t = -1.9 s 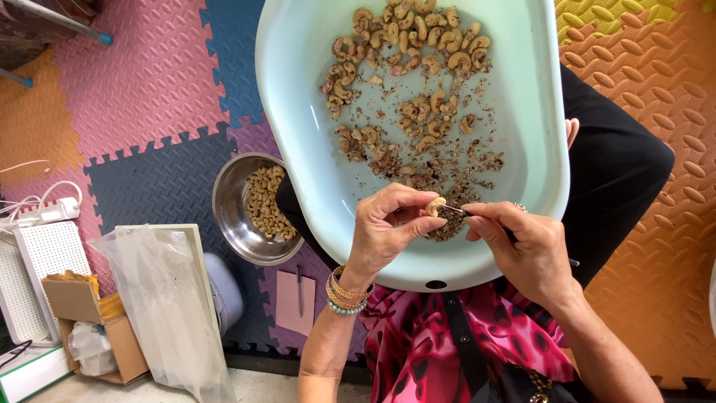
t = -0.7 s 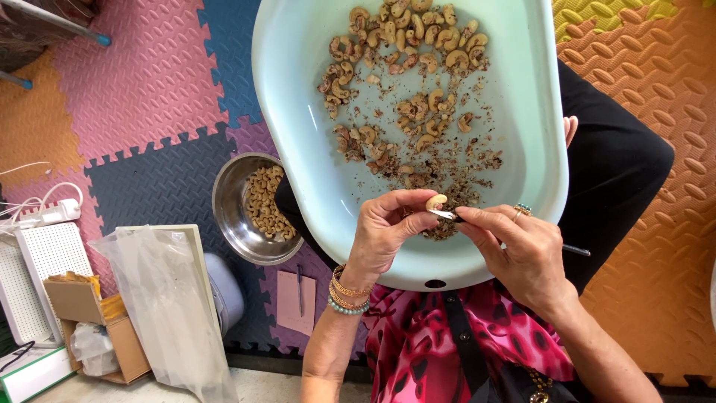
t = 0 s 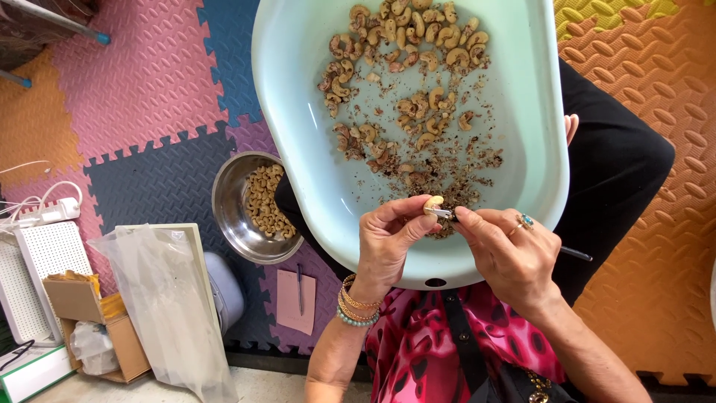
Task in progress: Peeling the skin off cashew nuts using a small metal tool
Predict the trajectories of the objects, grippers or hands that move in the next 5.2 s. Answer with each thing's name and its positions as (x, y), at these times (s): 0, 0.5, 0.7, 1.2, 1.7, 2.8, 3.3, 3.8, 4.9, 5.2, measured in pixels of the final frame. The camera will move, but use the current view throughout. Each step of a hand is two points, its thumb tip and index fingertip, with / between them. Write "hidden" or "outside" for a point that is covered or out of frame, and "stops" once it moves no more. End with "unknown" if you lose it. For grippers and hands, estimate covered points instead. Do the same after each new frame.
small metal peeling knife with dark handle: (453, 216) (452, 220) (451, 219) (448, 216) (457, 215) (454, 215) (455, 201) (455, 224) (466, 217) (472, 216)
cashew nut: (433, 203) (433, 205) (432, 204) (428, 203) (425, 205) (428, 201) (433, 209) (434, 209) (438, 216) (437, 216)
right hand: (469, 216)/(459, 210) (464, 220)/(458, 212) (465, 218)/(459, 213) (465, 215)/(453, 209) (469, 216)/(463, 209) (470, 217)/(461, 209) (470, 203)/(461, 201) (472, 223)/(461, 216) (454, 214)/(450, 207) (466, 216)/(459, 199)

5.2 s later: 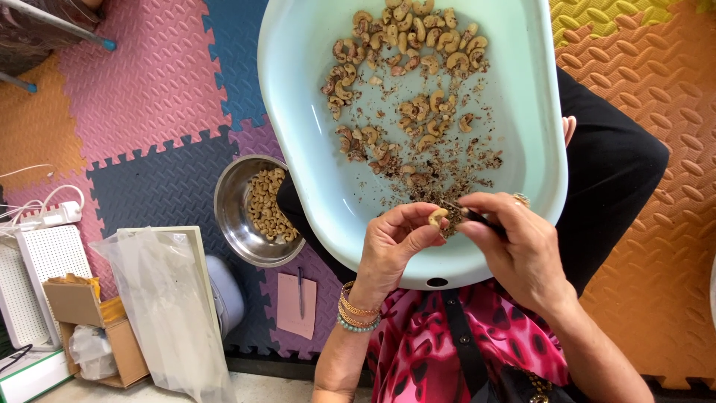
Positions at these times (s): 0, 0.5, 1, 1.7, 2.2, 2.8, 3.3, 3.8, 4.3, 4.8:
small metal peeling knife with dark handle: (472, 216) (462, 222) (456, 225) (464, 216) (467, 211) (463, 224) stops
right hand: (466, 216)/(459, 200) (470, 225)/(460, 217) (472, 229)/(454, 231) (479, 225)/(461, 217) (456, 218)/(454, 210) (472, 230)/(461, 216) (467, 235)/(457, 216) (467, 230)/(457, 219) stops

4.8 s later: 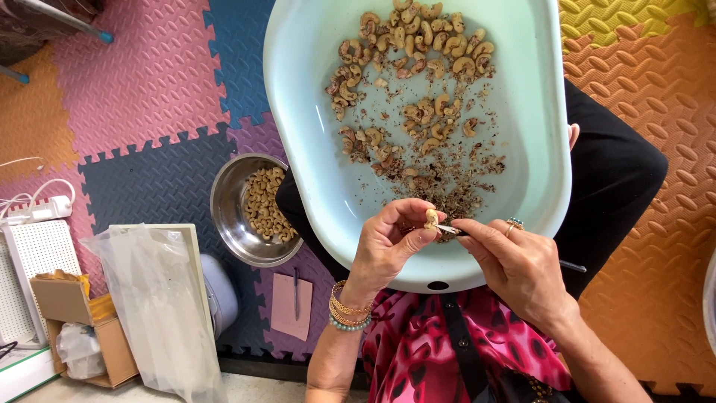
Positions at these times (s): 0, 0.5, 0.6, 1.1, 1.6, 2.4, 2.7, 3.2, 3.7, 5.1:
left hand: (436, 233)/(431, 206) (433, 232)/(433, 210) (432, 232)/(432, 211) (436, 235)/(429, 211) (436, 236)/(431, 212) (434, 234)/(433, 208) (421, 224)/(426, 202) stops

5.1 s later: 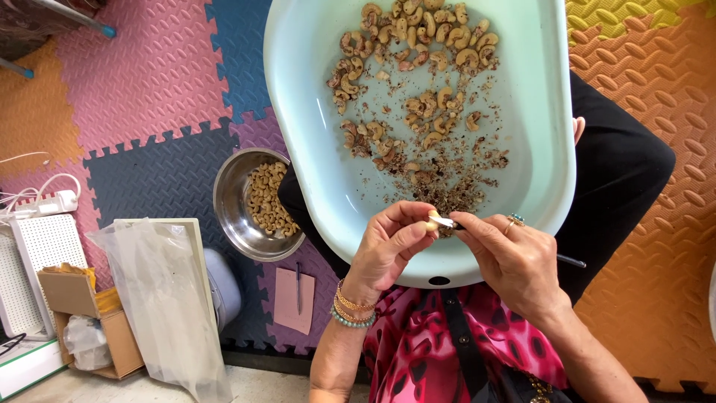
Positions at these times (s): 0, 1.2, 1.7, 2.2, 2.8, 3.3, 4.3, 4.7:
small metal peeling knife with dark handle: (456, 225) (464, 219) (468, 216) (466, 207) (468, 208) (464, 214) (463, 204) (461, 217)
cashew nut: (432, 139) (432, 139) (437, 163) (442, 187) (444, 206) (441, 210) (446, 216) (441, 218)
left hand: (422, 223)/(429, 209) (265, 214)/(221, 203) (426, 154)/(429, 136) (443, 201)/(443, 183) (444, 224)/(440, 197) (446, 229)/(441, 199) (458, 238)/(448, 211) (448, 236)/(440, 203)
right hand: (467, 228)/(458, 217) (476, 223)/(468, 212) (478, 221)/(469, 206) (474, 213)/(462, 196) (476, 211)/(465, 197) (475, 218)/(462, 206) (473, 206)/(463, 195) (469, 220)/(459, 208)

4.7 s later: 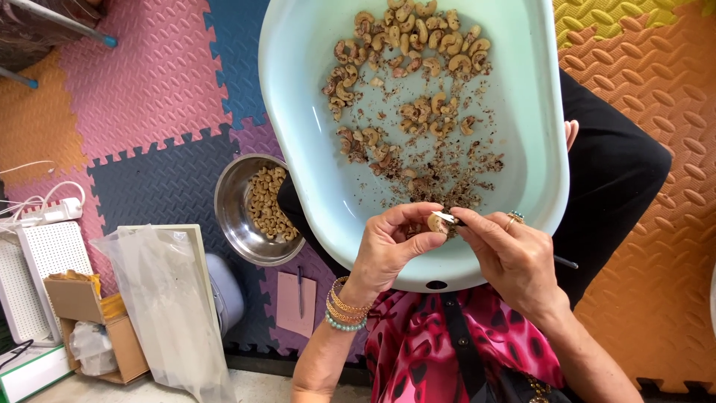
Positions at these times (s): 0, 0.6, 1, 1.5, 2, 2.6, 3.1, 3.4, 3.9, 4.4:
cashew nut: (436, 223) (432, 214) (429, 214) (428, 214) (430, 215) (428, 206) (427, 203) (427, 207) (430, 218) (427, 210)
left hand: (446, 240)/(437, 206) (442, 235)/(434, 204) (440, 235)/(430, 205) (440, 233)/(428, 204) (428, 217)/(427, 201) (422, 215)/(416, 206) (421, 224)/(411, 209) (424, 219)/(414, 213) (428, 226)/(419, 219) (430, 226)/(415, 211)
right hand: (466, 224)/(455, 212) (467, 231)/(454, 219) (463, 229)/(453, 218) (467, 226)/(457, 216) (451, 227)/(448, 212) (456, 229)/(447, 213) (457, 226)/(456, 209) (460, 226)/(451, 213) (466, 217)/(456, 204) (457, 228)/(447, 215)

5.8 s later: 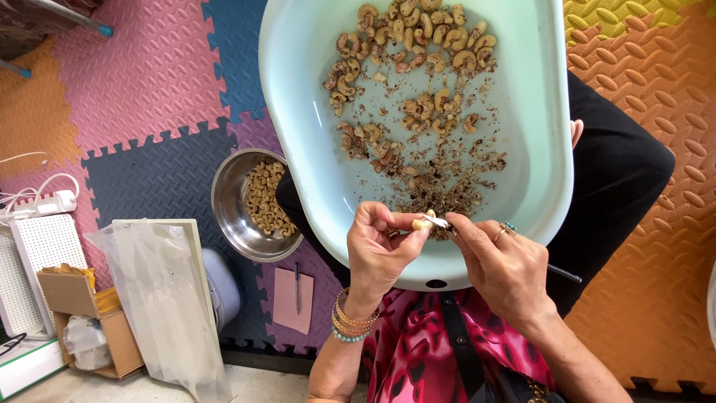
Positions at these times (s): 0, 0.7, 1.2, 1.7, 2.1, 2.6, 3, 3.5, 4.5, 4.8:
left hand: (426, 231)/(391, 220) (425, 223)/(425, 206) (437, 247)/(429, 215) (434, 245)/(426, 214) (432, 234)/(430, 208) (440, 243)/(433, 212) (436, 236)/(432, 205) (434, 238)/(434, 206) (436, 240)/(433, 210) (435, 243)/(433, 213)
right hand: (463, 231)/(453, 222) (461, 242)/(443, 228) (454, 248)/(440, 230) (453, 244)/(438, 227) (453, 244)/(438, 226) (457, 243)/(440, 228) (467, 243)/(454, 227) (462, 246)/(447, 232) (461, 236)/(450, 225) (459, 234)/(448, 227)

